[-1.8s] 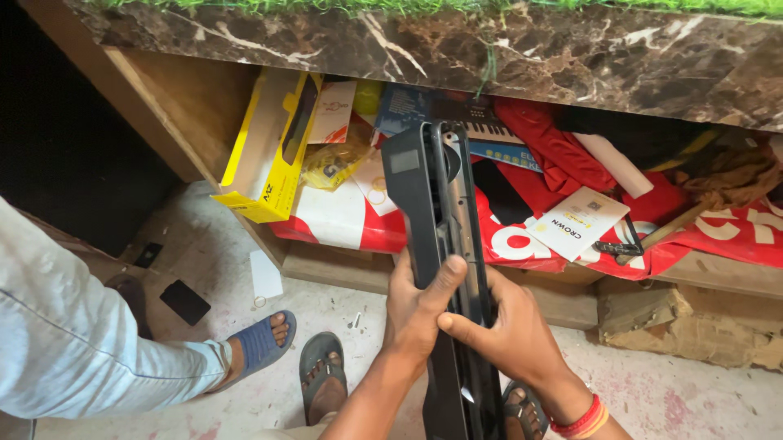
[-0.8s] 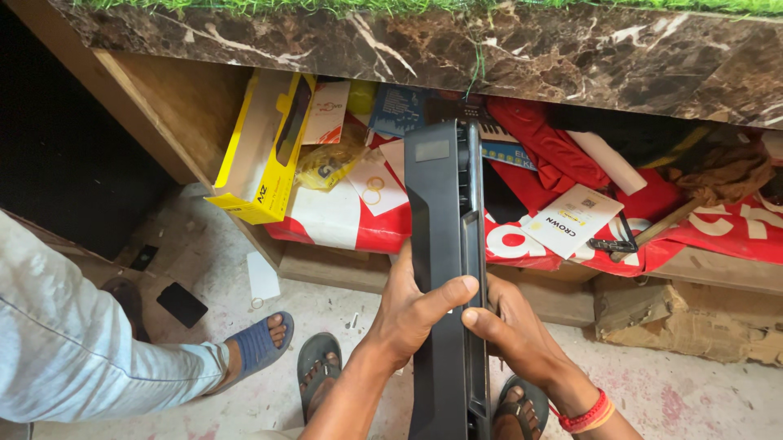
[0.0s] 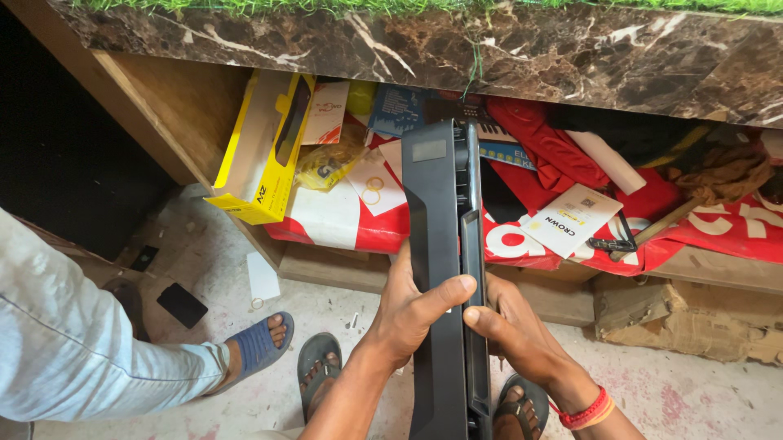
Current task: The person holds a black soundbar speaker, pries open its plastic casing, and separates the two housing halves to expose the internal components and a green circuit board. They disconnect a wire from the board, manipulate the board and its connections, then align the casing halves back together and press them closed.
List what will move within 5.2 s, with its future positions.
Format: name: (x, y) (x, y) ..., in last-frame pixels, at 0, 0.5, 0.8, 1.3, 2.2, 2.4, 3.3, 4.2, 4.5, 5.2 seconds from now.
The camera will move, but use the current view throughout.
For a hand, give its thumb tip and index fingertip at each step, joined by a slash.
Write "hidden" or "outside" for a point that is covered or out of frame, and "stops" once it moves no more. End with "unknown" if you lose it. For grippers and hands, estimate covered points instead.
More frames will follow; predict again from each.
black soundbar front panel with round speaker holes: (478, 287) (481, 285) (480, 285) (481, 285) (471, 292) (469, 315) (451, 318) (439, 293) (433, 284) (445, 288)
black soundbar rear shell: (438, 287) (443, 285) (442, 285) (442, 285) (438, 292) (436, 315) (427, 320) (479, 291) (472, 281) (488, 287)
left hand: (465, 284)/(455, 243) (471, 282)/(457, 231) (472, 287)/(457, 231) (472, 294)/(454, 238) (462, 268)/(453, 247) (455, 262)/(457, 269) (446, 253)/(467, 279) (457, 260)/(461, 256) (457, 270)/(436, 251) (464, 287)/(451, 264)
right hand: (472, 310)/(450, 293) (472, 309)/(447, 283) (468, 308)/(452, 285) (466, 316)/(450, 283) (466, 290)/(451, 304) (462, 280)/(449, 311) (464, 276)/(460, 306) (462, 289)/(453, 300) (457, 289)/(459, 291) (470, 311)/(461, 292)

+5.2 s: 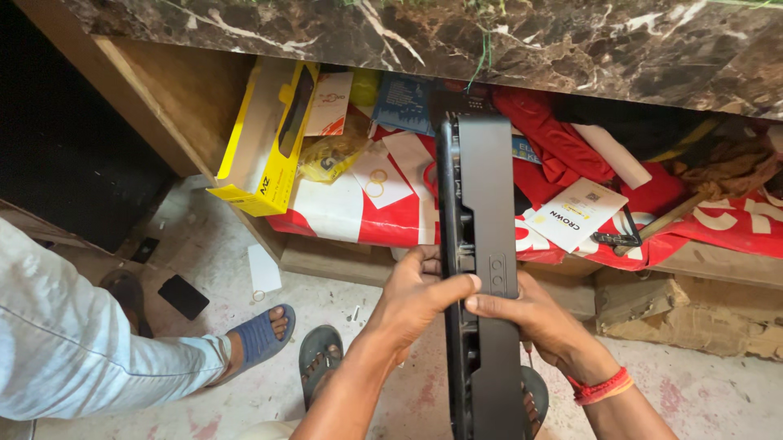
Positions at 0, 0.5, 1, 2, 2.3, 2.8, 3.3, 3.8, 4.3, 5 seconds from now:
black soundbar front panel with round speaker holes: (450, 281) (453, 288) (451, 284) (452, 290) (454, 291) (453, 298) (460, 299) (448, 289) (436, 283) (431, 286)
black soundbar rear shell: (493, 281) (499, 287) (497, 284) (496, 290) (499, 294) (497, 301) (530, 288) (525, 279) (552, 270) (547, 273)
small green circuit board: hidden hidden hidden hidden hidden hidden (506, 311) (508, 305) (534, 334) (525, 361)
left hand: (470, 281)/(456, 258) (470, 284)/(457, 264) (473, 282)/(476, 255) (474, 281)/(472, 261) (472, 288)/(474, 275) (466, 303)/(474, 283) (462, 295)/(486, 286) (451, 280)/(476, 267) (424, 274)/(483, 265) (419, 267)/(477, 271)
right hand: (475, 305)/(465, 286) (488, 293)/(468, 277) (498, 287)/(469, 299) (492, 280)/(467, 280) (496, 282)/(471, 274) (498, 292)/(467, 281) (539, 266)/(489, 271) (550, 259)/(500, 254) (612, 261)/(506, 252) (604, 265)/(491, 272)

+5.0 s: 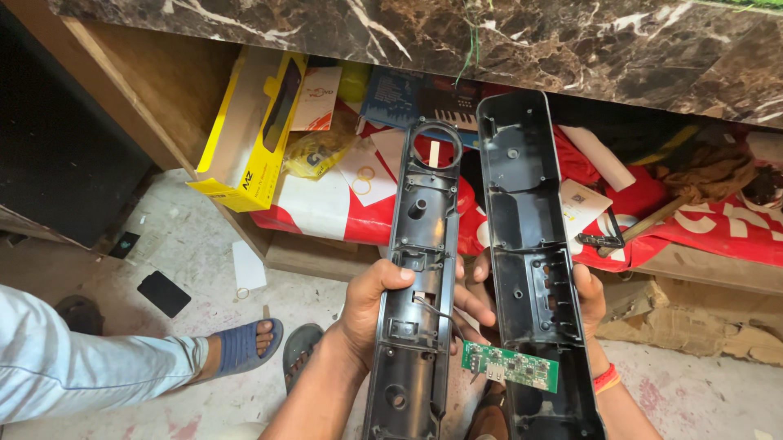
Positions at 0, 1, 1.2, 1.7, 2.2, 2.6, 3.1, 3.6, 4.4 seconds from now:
black soundbar rear shell: (535, 275) (524, 275) (522, 275) (521, 276) (519, 276) (518, 277) (511, 277) (495, 275) (480, 281)
small green circuit board: (510, 365) (501, 375) (500, 375) (497, 378) (496, 379) (472, 387) (477, 370) (470, 346) (478, 334)
left hand: (404, 267)/(463, 272) (397, 262)/(457, 276) (399, 263)/(458, 276) (397, 261)/(456, 275) (395, 260)/(453, 276) (392, 254)/(449, 274) (393, 252)/(448, 264) (401, 256)/(446, 260) (419, 264)/(454, 262)
right hand: (592, 268)/(478, 274) (578, 271)/(472, 274) (578, 273)/(470, 278) (571, 275)/(478, 264) (570, 273)/(475, 265) (574, 272)/(468, 279) (566, 271)/(471, 268) (529, 272)/(470, 260) (497, 263)/(464, 238)

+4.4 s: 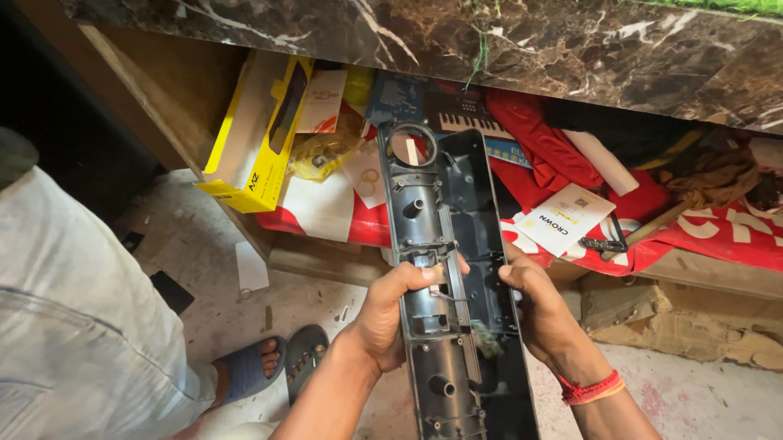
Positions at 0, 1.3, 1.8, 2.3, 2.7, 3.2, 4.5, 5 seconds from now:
black soundbar rear shell: (487, 287) (514, 278) (511, 278) (510, 278) (508, 277) (501, 276) (483, 281) (485, 285)
small green circuit board: (486, 341) (514, 339) (517, 356) (511, 363) (507, 364) (501, 369) (477, 339) (473, 344)
right hand: (505, 269)/(471, 243) (544, 268)/(510, 269) (542, 274)/(501, 261) (538, 272)/(496, 258) (538, 274)/(495, 258) (533, 274)/(491, 253) (502, 265)/(474, 247) (500, 264)/(479, 273)

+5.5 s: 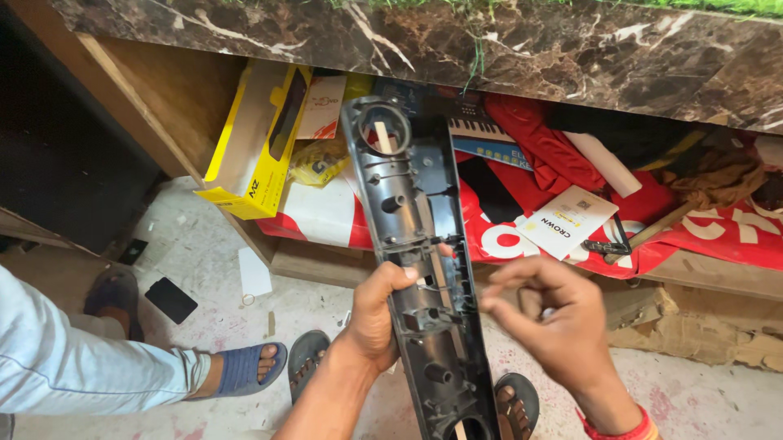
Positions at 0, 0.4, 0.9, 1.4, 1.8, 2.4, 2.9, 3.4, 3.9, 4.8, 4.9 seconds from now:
black soundbar front panel with round speaker holes: (416, 271) (413, 272) (422, 272) (430, 278) (427, 275) (409, 266) (412, 267) (415, 272) (418, 273) stops
black soundbar rear shell: (455, 275) (451, 272) (451, 279) (452, 285) (450, 282) (433, 274) (436, 275) (444, 276) stops
small green circuit board: (479, 331) (482, 319) (486, 304) (502, 301) (497, 304) (519, 306) (524, 296) (513, 266) (519, 265) (508, 276) (503, 278)
small red and cream screwdriver: hidden hidden (534, 354) (526, 349) (525, 351) (519, 359) (523, 374) (519, 358) (518, 357) (519, 352) (519, 350)
left hand: (409, 270)/(447, 250) (405, 269)/(441, 249) (425, 279)/(444, 263) (440, 282)/(449, 278) (437, 278)/(444, 276) (416, 261)/(422, 258) (419, 262)/(424, 261) (416, 265)/(436, 257) stops
right hand: (486, 301)/(491, 280) (467, 319)/(466, 307) (504, 291)/(498, 293) (517, 281)/(512, 286) (511, 286)/(505, 290) (518, 278)/(502, 275) (527, 267)/(500, 272) (555, 262)/(500, 254) (560, 273)/(506, 261) (552, 272)/(497, 257) (543, 277)/(492, 258)

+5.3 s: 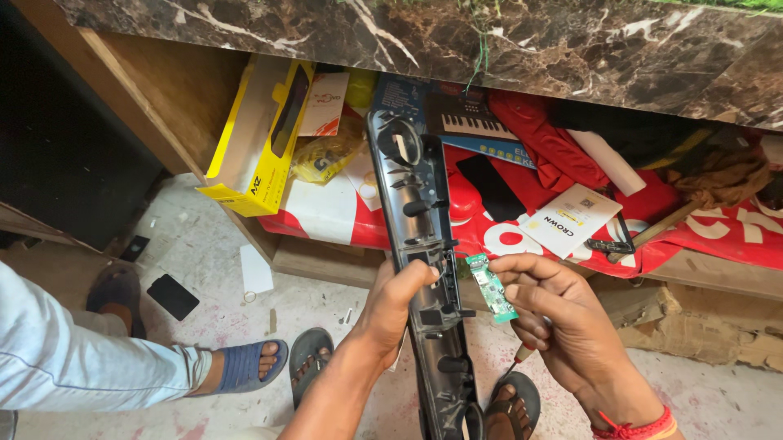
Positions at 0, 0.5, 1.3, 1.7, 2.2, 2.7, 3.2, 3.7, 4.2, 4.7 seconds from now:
black soundbar front panel with round speaker holes: (427, 275) (431, 276) (433, 280) (433, 280) (433, 280) (436, 282) (439, 283) (441, 283) (444, 286) (451, 288)
small green circuit board: (491, 288) (488, 297) (489, 289) (487, 289) (481, 292) (473, 294) (474, 294) (480, 291) (483, 292) (490, 297)
left hand: (430, 270)/(442, 269) (438, 271)/(447, 273) (448, 282)/(452, 274) (446, 282)/(452, 273) (448, 284)/(454, 274) (450, 284)/(460, 269) (452, 286)/(460, 267) (465, 292)/(467, 270) (462, 292)/(468, 274) (468, 291)/(474, 273)
right hand: (517, 291)/(497, 270) (503, 291)/(499, 283) (504, 288)/(498, 269) (500, 288)/(497, 270) (496, 291)/(493, 269) stops

